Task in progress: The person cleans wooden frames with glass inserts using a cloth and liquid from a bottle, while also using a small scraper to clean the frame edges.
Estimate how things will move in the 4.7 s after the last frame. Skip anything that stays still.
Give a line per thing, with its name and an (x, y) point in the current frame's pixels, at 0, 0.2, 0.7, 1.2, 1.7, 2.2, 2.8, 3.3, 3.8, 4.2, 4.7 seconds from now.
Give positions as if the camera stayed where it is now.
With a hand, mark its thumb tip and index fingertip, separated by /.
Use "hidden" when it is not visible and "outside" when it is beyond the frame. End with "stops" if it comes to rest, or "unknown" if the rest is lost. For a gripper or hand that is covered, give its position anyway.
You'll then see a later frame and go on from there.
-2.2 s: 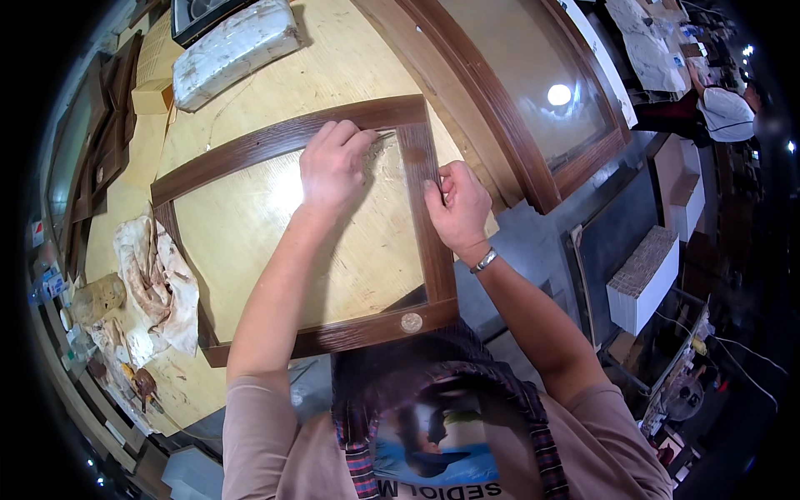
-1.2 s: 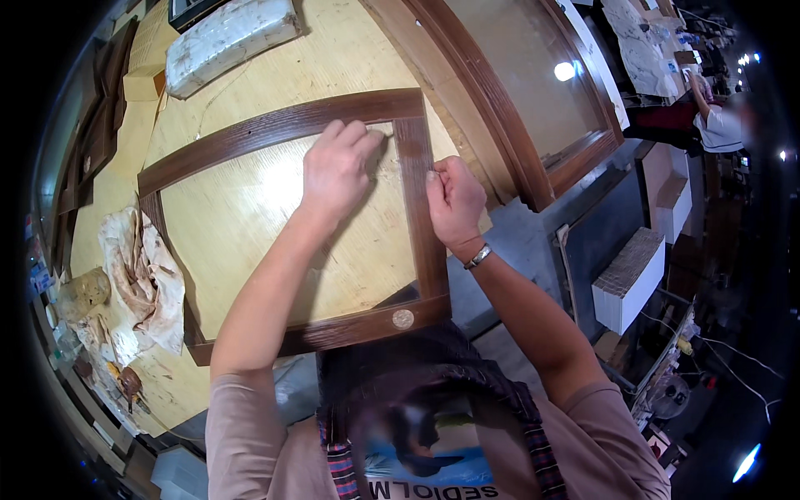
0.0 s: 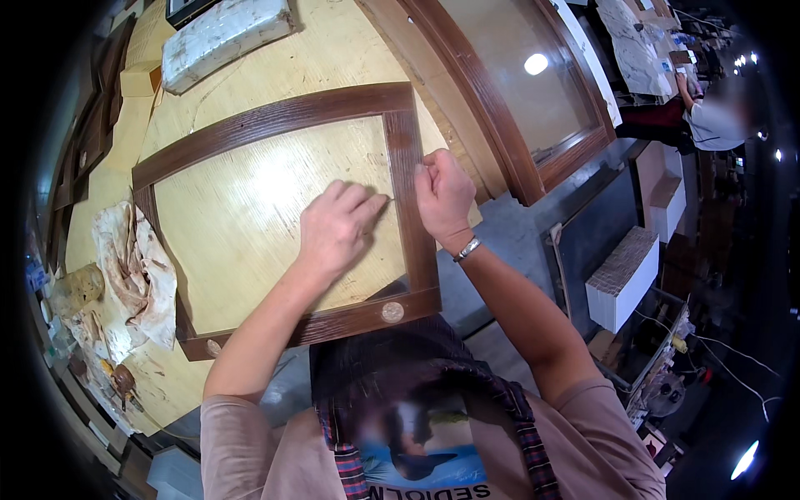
small metal scraper blade: (388, 200) (384, 165) (391, 226) (391, 222) (391, 219) (391, 216) (389, 201) (126, 339) (142, 320) stops
large stained white cloth: (132, 272) (132, 272) (132, 272) (132, 272) (132, 272) (132, 272) (132, 272) (132, 272) (133, 277) (309, 133) (378, 269)
left hand: (369, 203)/(382, 191) (363, 189)/(374, 175) (374, 226)/(381, 216) (359, 182)/(373, 161) (358, 146)/(370, 135) (378, 215)/(382, 207) (368, 218)/(380, 203) (135, 337)/(130, 326) (139, 273)/(122, 255) (336, 147)/(340, 101) (354, 260)/(363, 229)

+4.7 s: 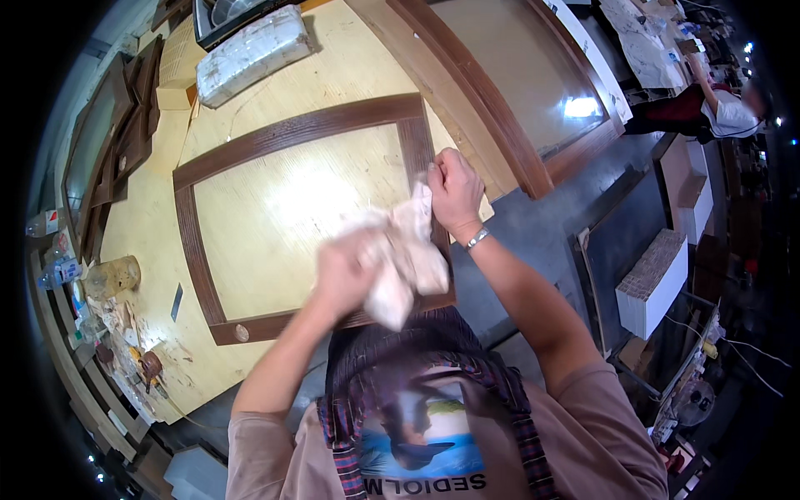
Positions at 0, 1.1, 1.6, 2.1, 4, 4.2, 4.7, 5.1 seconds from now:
wooden frame with glass insert: (312, 219) (322, 212) (310, 214) (310, 221) (244, 193) (235, 194) (257, 190) (285, 184)
large stained white cloth: (394, 256) (364, 171) (311, 253) (360, 274) (191, 384) (241, 313) (203, 376) (222, 325)
left hand: (375, 253)/(383, 224) (383, 192)/(401, 165) (343, 262)/(354, 249) (394, 278)/(401, 270) (208, 339)/(208, 331) (337, 315)/(319, 290) (207, 314)/(193, 298) (298, 283)/(275, 274)
right hand: (435, 166)/(441, 167) (433, 169)/(439, 165) (434, 166)/(440, 165) (430, 166)/(436, 163) (443, 156)/(400, 198) (432, 160)/(395, 193) (445, 149)/(400, 180) (442, 155)/(412, 182)

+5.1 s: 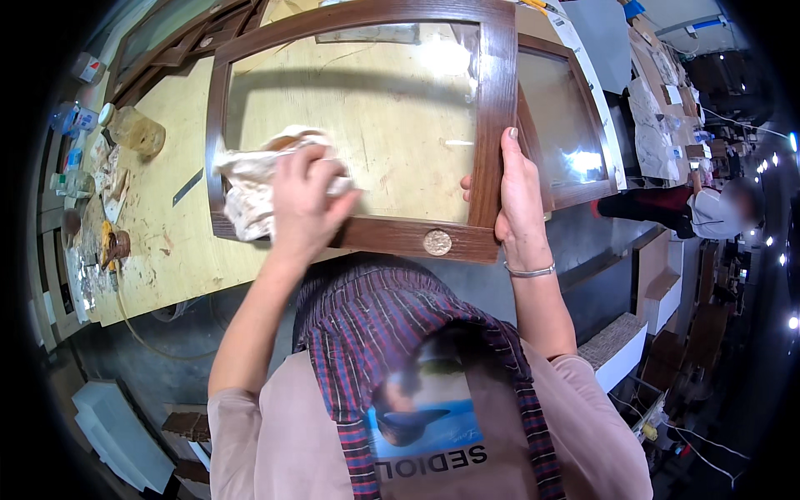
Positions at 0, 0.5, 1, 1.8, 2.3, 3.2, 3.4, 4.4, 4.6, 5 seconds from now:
wooden frame with glass insert: (356, 122) (357, 167) (351, 168) (350, 169) (341, 166) stops
large stained white cloth: (275, 181) (268, 205) (280, 194) (355, 205) (295, 197) (282, 147) (239, 100) (170, 66) stops
smaller stained white cloth: (110, 180) (110, 180) (110, 180) (110, 180) (110, 180) (110, 180) (110, 180) (72, 166) (80, 179) (137, 181)
left hand: (348, 190)/(339, 169) (289, 218)/(279, 198) (241, 162)/(243, 160) (369, 262)/(378, 249) (246, 210)/(270, 202) (226, 226)/(235, 204) (167, 241)/(174, 231) (70, 174)/(74, 168) (66, 194)/(72, 189) (102, 187)/(103, 176)
right hand: (512, 129)/(475, 148) (490, 167)/(470, 187) (483, 165)/(462, 190) (469, 168)/(450, 196) (406, 173)/(416, 150) (285, 99)/(261, 99) (224, 41)/(212, 56) (104, 185)/(111, 163) (95, 181)/(97, 167) (178, 101)/(173, 96)

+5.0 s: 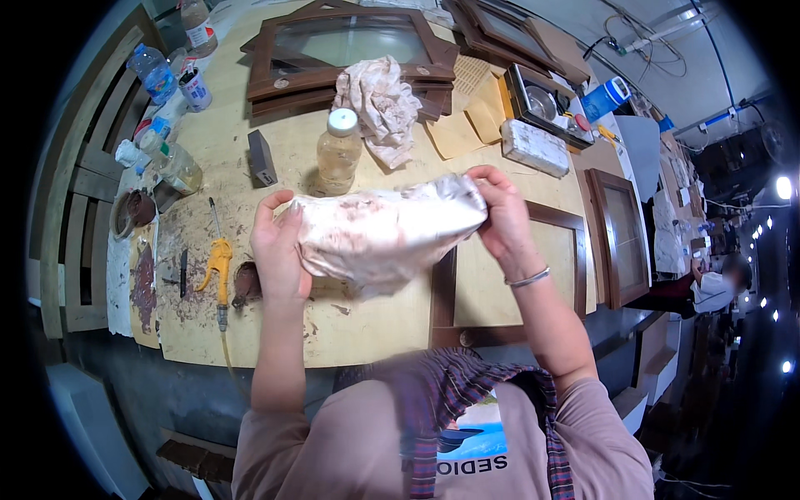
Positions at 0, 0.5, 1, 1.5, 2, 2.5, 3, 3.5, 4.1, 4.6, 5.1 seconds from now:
wooden frame with glass insert: (512, 270) (512, 270) (512, 270) (512, 270) (512, 270) (512, 270) (512, 270) (512, 270) (512, 270) (485, 267) (504, 262)
smaller stained white cloth: (385, 234) (404, 226) (421, 240) (414, 303) (341, 247) (358, 239) (377, 238) (368, 241) (370, 269) (527, 278) (544, 286)
white-capped bottle of yellowish liquid: (339, 152) (339, 152) (339, 152) (339, 152) (337, 148) (413, 187) (456, 172) (435, 172) (328, 149) (334, 161) (334, 161)
left hand: (297, 209)/(291, 192) (360, 233)/(353, 195) (389, 242)/(390, 210) (394, 305)/(406, 285) (329, 249)/(328, 223) (347, 233)/(346, 203) (359, 231)/(362, 203) (350, 236)/(353, 208) (356, 270)/(356, 238) (537, 298)/(552, 279) (544, 310)/(563, 295)
right hand: (471, 183)/(466, 174) (479, 208)/(489, 178) (443, 191)/(425, 200) (403, 243)/(406, 238) (323, 180)/(338, 124) (413, 203)/(394, 184) (443, 186)/(434, 175) (424, 183)/(408, 169) (327, 188)/(346, 128) (577, 313)/(572, 321) (570, 315)/(559, 320)

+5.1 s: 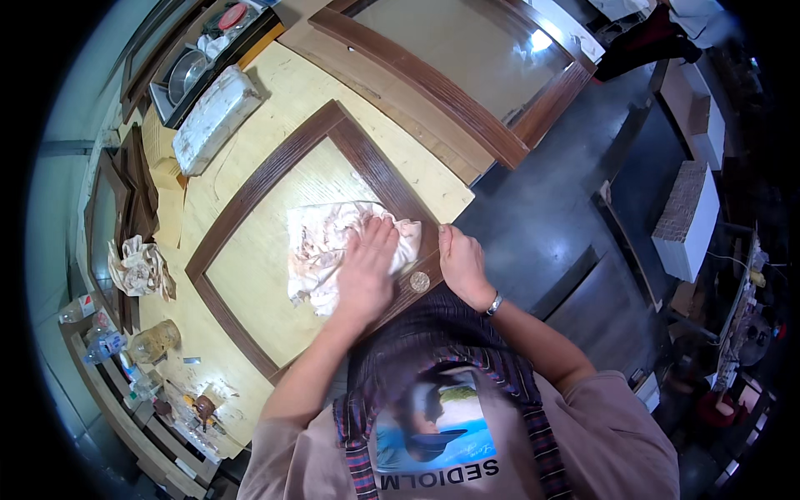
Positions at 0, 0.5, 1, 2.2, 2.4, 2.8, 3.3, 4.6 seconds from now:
wooden frame with glass insert: (312, 237) (312, 236) (311, 236) (311, 239) (312, 240) (312, 245) (312, 249) (306, 263)
smaller stained white cloth: (344, 250) (295, 197) (329, 243) (371, 265) (335, 283) (360, 278) (370, 264) (267, 357)
left hand: (380, 265)/(390, 226) (333, 196)/(336, 160) (367, 239)/(376, 210) (408, 285)/(419, 264) (379, 297)/(391, 279) (397, 286)/(410, 269) (411, 281)/(418, 252) (272, 352)/(269, 342)
right hand: (442, 227)/(442, 235) (438, 230)/(440, 243) (438, 230)/(439, 241) (439, 227)/(440, 238) (440, 227)/(441, 239) (440, 222)/(440, 236) (439, 221)/(439, 234) (416, 216)/(404, 236)

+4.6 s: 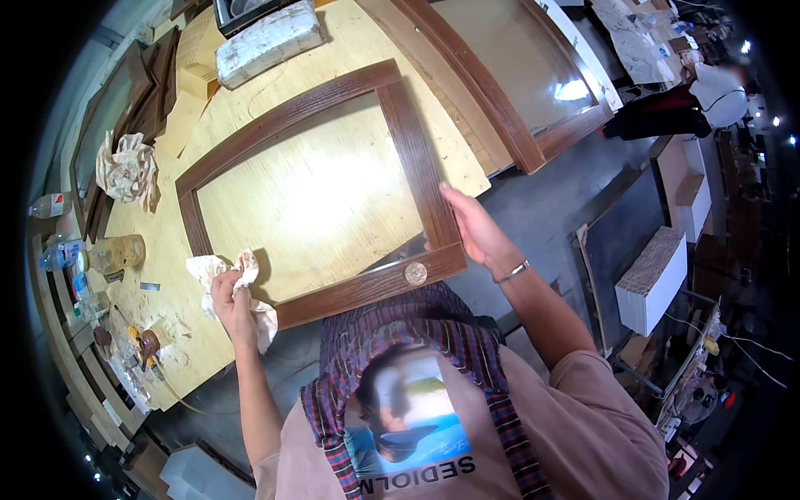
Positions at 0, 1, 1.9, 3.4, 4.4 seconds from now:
wooden frame with glass insert: (319, 200) (238, 199) (255, 201) (256, 188) (239, 210)
smaller stained white cloth: (235, 294) (290, 236) (223, 156) (227, 170) (160, 119)
left hand: (242, 290)/(242, 278) (349, 289)/(363, 255) (295, 117)/(291, 70) (301, 181)/(304, 145) (266, 56)/outside
right hand: (444, 185)/(423, 201) (391, 118)/(376, 150) (431, 177)/(416, 207) (432, 190)/(416, 211) (430, 216)/(416, 227)

